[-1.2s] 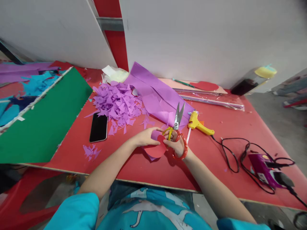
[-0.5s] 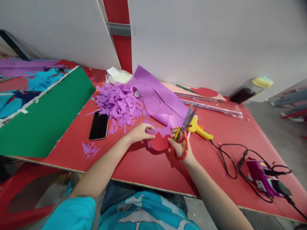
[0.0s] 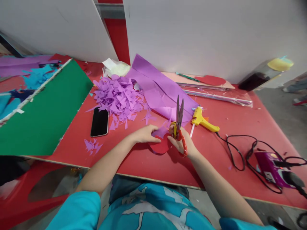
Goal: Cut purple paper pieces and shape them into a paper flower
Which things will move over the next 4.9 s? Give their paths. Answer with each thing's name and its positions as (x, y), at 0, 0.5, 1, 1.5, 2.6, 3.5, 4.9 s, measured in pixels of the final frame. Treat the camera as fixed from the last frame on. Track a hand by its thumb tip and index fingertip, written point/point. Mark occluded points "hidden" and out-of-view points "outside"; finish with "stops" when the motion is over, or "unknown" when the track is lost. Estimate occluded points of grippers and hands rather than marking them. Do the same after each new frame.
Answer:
scissors with red and yellow handles: (178, 126) (187, 124) (182, 126) (184, 125) (185, 127) (184, 128) (187, 124)
red paper petal template: (161, 146) (165, 130) (163, 134) (165, 136) (164, 138) (163, 139) (158, 125)
small folded purple paper piece: (161, 133) (158, 126) (158, 141) (157, 140) (155, 141) (153, 143) (154, 133)
left hand: (161, 142)/(161, 139) (164, 129)/(163, 126) (163, 127)/(161, 127) (163, 131)/(161, 126) (163, 130)/(162, 130) (162, 133)/(163, 133) (155, 119)/(155, 117)
right hand: (169, 136)/(170, 130) (170, 132)/(174, 127) (170, 135)/(172, 128) (170, 134)/(173, 128) (170, 133)/(172, 129) (170, 134)/(172, 130) (174, 129)/(174, 128)

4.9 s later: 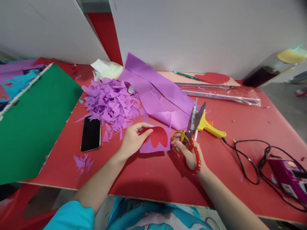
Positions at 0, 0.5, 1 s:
scissors with red and yellow handles: (190, 134) (182, 137) hidden
red paper petal template: (157, 137) (159, 116) (155, 119)
small folded purple paper piece: (153, 146) (152, 128) (149, 131)
left hand: (153, 130)/(153, 128) (154, 109)/(154, 105) (150, 108)/(151, 106)
right hand: (176, 141)/(175, 138) (181, 145)/(170, 143) unknown

